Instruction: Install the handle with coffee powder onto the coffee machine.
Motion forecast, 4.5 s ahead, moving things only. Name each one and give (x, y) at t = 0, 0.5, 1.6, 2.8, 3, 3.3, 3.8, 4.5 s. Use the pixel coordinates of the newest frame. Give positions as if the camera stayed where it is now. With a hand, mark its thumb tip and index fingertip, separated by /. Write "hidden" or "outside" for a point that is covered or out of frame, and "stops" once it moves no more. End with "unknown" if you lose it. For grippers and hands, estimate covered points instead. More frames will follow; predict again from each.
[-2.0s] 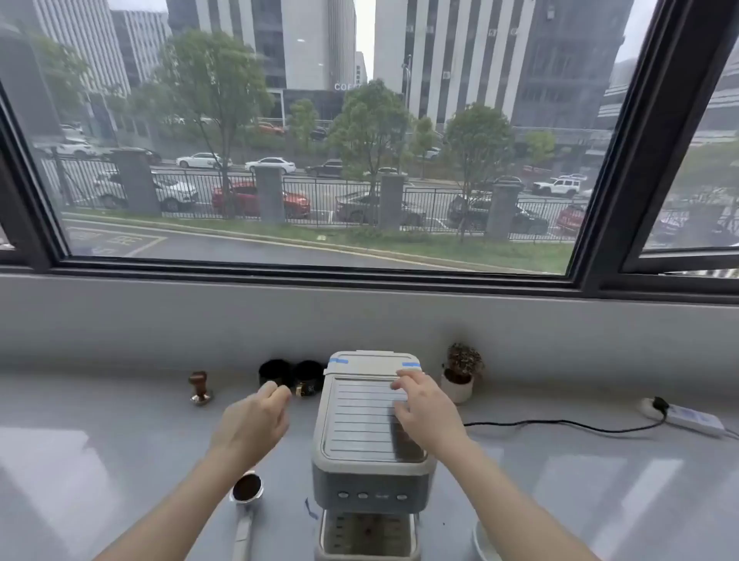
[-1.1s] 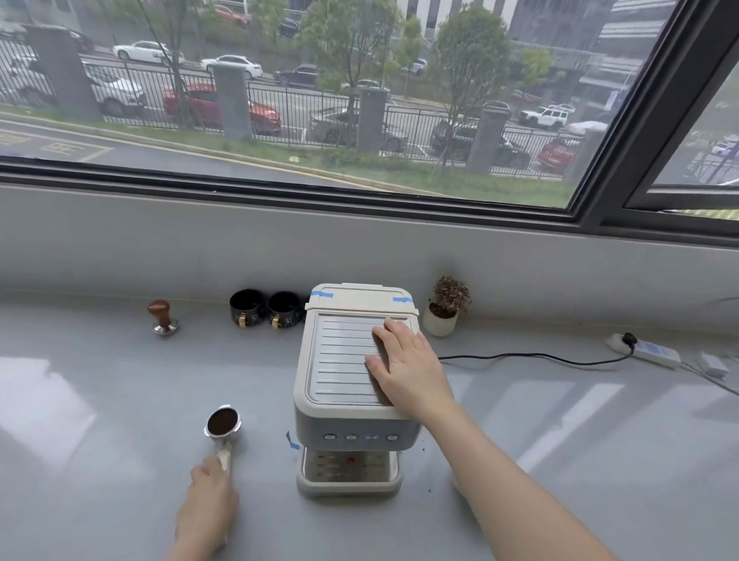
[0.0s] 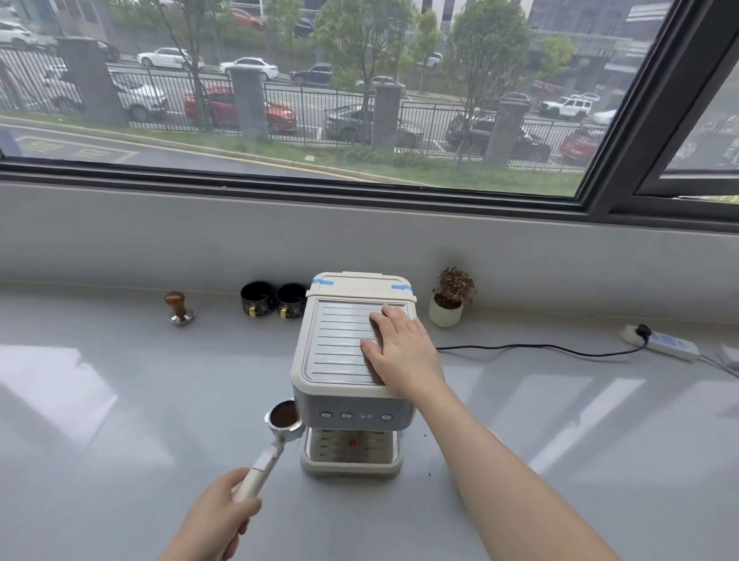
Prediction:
portafilter with cream handle: (263, 465) (308, 457) (296, 429) (295, 433) (293, 430) (308, 443) (324, 452) (341, 452)
left hand: (252, 511)/(266, 486) (294, 489)/(305, 478) (300, 444)/(299, 442) (297, 451)/(301, 450) (295, 448)/(303, 446) (310, 461)/(327, 441) (336, 472)/(330, 480) (354, 473)/(345, 482)

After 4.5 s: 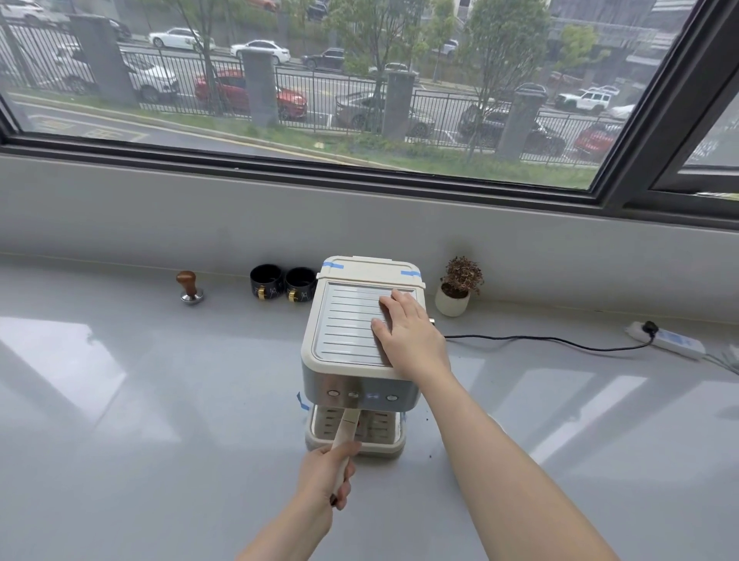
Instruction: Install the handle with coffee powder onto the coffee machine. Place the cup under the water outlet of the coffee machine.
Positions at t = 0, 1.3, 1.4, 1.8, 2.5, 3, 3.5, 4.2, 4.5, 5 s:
white cup: hidden (472, 465) (472, 465) (472, 465) (491, 452) (419, 434) (360, 426) (355, 418) stops
left hand: (359, 451)/(349, 459) (298, 332)/(296, 316) (321, 342)/(318, 318) (320, 344)/(331, 325) (323, 348)/(309, 313) stops
right hand: (378, 315)/(383, 294) (387, 322)/(385, 304) (398, 332)/(389, 316) (500, 451)/(516, 433) (485, 463)/(477, 475) (438, 440)/(434, 448) (390, 422)/(389, 429) (375, 416)/(376, 419) (381, 413)/(376, 417) (385, 415)/(380, 418)

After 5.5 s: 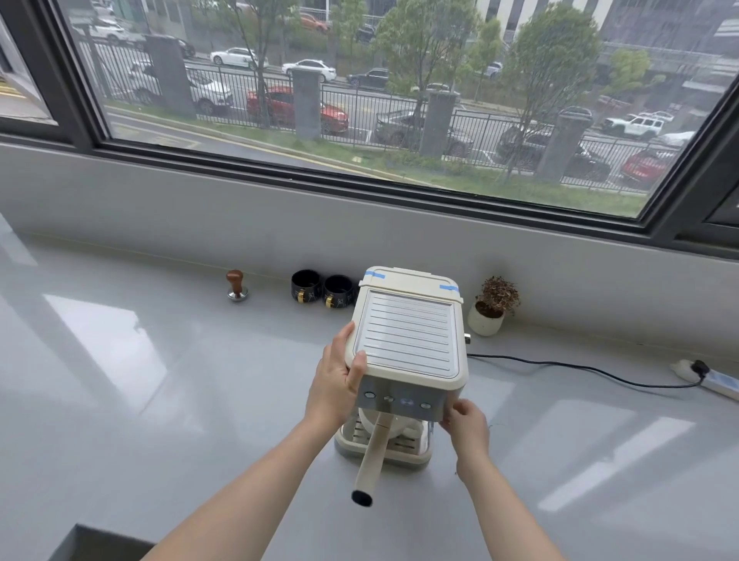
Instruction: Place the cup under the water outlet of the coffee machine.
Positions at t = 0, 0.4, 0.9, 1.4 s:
right hand: (447, 409)/(440, 412) (444, 367)/(447, 348) (404, 401)/(439, 363) (404, 400)/(440, 365)

